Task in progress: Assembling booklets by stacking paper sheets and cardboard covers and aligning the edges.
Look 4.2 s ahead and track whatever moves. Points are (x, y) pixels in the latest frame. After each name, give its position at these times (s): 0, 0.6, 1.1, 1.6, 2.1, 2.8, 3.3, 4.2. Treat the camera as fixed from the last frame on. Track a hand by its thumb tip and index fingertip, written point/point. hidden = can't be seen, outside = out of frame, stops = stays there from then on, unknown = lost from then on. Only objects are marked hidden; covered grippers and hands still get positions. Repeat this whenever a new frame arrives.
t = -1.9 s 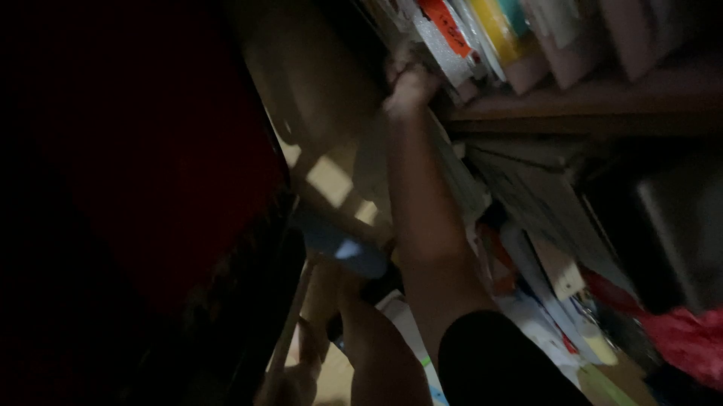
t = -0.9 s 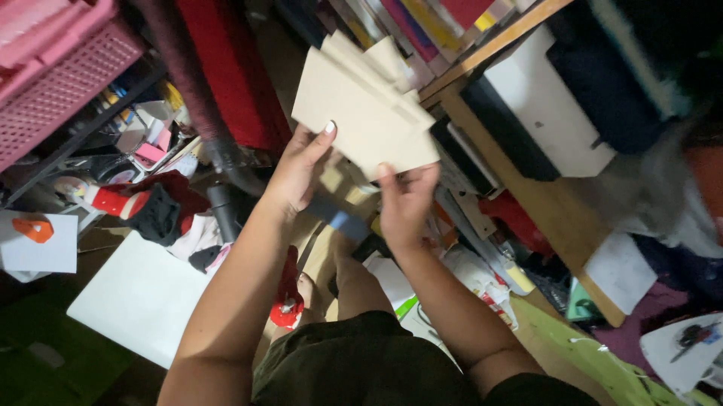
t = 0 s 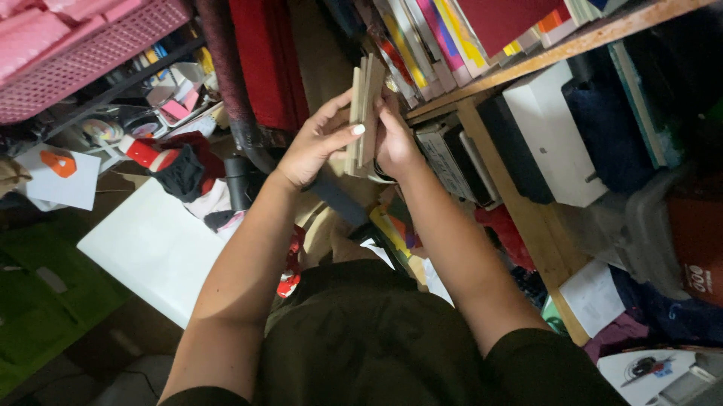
left hand: (365, 129)/(358, 90) (341, 108)/(345, 94) (346, 105)/(352, 94) (355, 111)/(351, 73) (352, 111)/(349, 74) (353, 113)/(341, 85) (353, 111)/(343, 82) (337, 95)/(328, 80)
right hand: (379, 95)/(368, 86) (387, 100)/(398, 82) (393, 112)/(397, 95) (379, 117)/(366, 101) (381, 118)/(368, 102) (380, 120)/(366, 105) (376, 120)/(360, 107) (396, 124)/(390, 114)

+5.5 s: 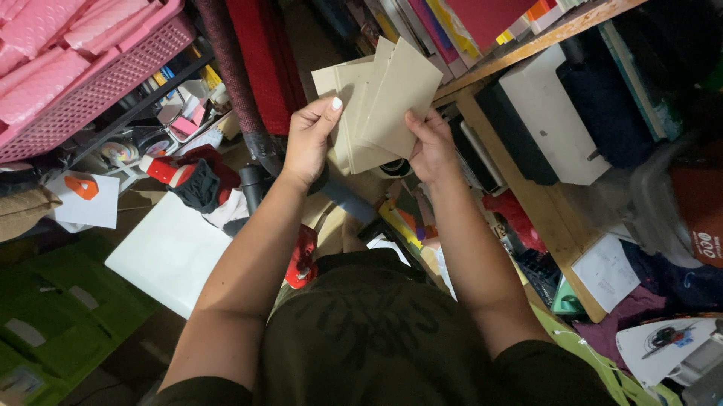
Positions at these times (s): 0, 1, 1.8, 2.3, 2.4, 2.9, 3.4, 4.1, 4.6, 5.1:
stack of beige cardboard sheets: (376, 107) (384, 98) (396, 84) (384, 90) (382, 91) (374, 92) (368, 92) (359, 96) (355, 95) (350, 102)
left hand: (336, 100)/(343, 100) (324, 88)/(334, 79) (316, 92)/(314, 63) (342, 101)/(338, 82) (348, 105)/(339, 87) (342, 99)/(331, 70) (339, 99)/(334, 84) (324, 87)/(339, 98) (318, 89)/(334, 99) (316, 92)/(333, 92)
right hand: (408, 113)/(408, 105) (419, 115)/(425, 99) (441, 115)/(455, 87) (408, 106)/(443, 71) (406, 106)/(447, 69) (394, 118)/(421, 83) (396, 116)/(414, 83) (377, 120)/(395, 77) (375, 115)/(373, 114) (458, 100)/(491, 83)

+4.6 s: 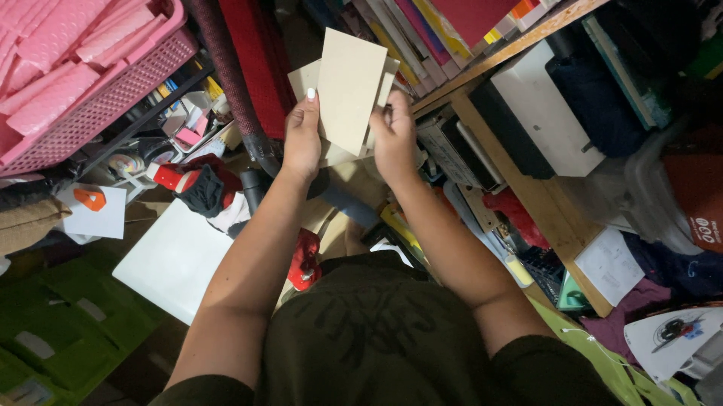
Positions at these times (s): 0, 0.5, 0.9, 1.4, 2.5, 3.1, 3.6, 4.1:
stack of beige cardboard sheets: (348, 94) (344, 101) (353, 108) (391, 92) (387, 100) (428, 117) (406, 144) hidden
beige cardboard cover: hidden hidden hidden hidden hidden (356, 66) (281, 78) (373, 154)
beige cardboard cover: hidden hidden hidden (329, 64) (344, 83) (293, 60) (338, 82) (337, 101)
left hand: (313, 91)/(329, 100) (311, 93)/(327, 93) (326, 93)/(341, 92) (326, 107)/(333, 90) (347, 127)/(353, 121) (308, 97)/(312, 104) (311, 102)/(315, 106) (333, 130)/(327, 129)
right hand: (367, 111)/(365, 110) (447, 94)/(478, 76) (376, 127)/(380, 111) (412, 106)/(406, 91) (414, 89)/(415, 75) (446, 112)/(435, 109) (422, 140)/(415, 137) (395, 147)/(399, 142)

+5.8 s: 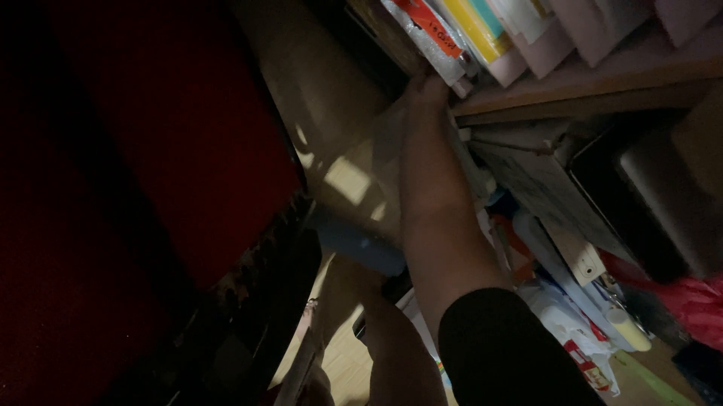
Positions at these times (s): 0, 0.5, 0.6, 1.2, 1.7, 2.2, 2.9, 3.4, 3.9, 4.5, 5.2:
dark red office chair: (169, 158) (169, 158) (169, 158) (169, 158) (169, 158) (293, 35) outside outside outside hidden hidden

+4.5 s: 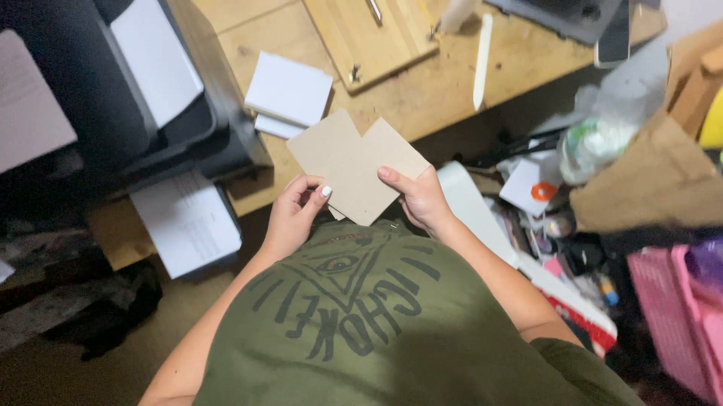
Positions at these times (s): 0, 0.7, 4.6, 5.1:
beige cardboard cover: (378, 171) (389, 44) (422, 120) (422, 120)
beige cardboard cover: (324, 149) (324, 32) (317, 9) (317, 9)
left hand: (329, 189)/(331, 185) (361, 74)/(341, 45) unknown
right hand: (375, 165)/(385, 150) (406, 3)/outside (582, 70)/(593, 59) unknown

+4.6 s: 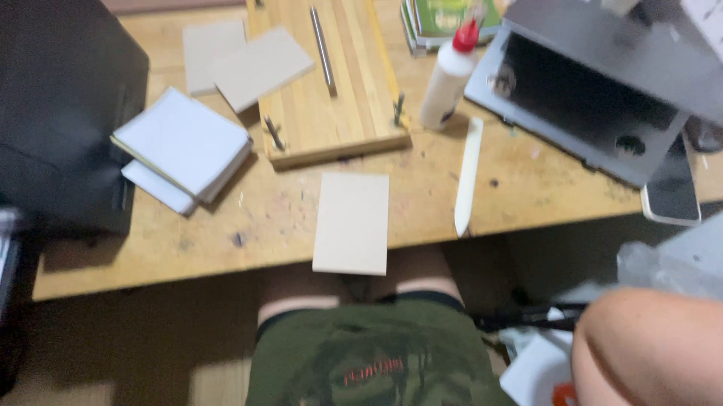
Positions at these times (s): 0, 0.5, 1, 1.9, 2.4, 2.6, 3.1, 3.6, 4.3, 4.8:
stack of white paper sheets: (181, 141) (181, 141) (181, 141) (191, 181) (345, 171) (372, 171) (372, 179) (357, 179) (364, 167) (374, 167)

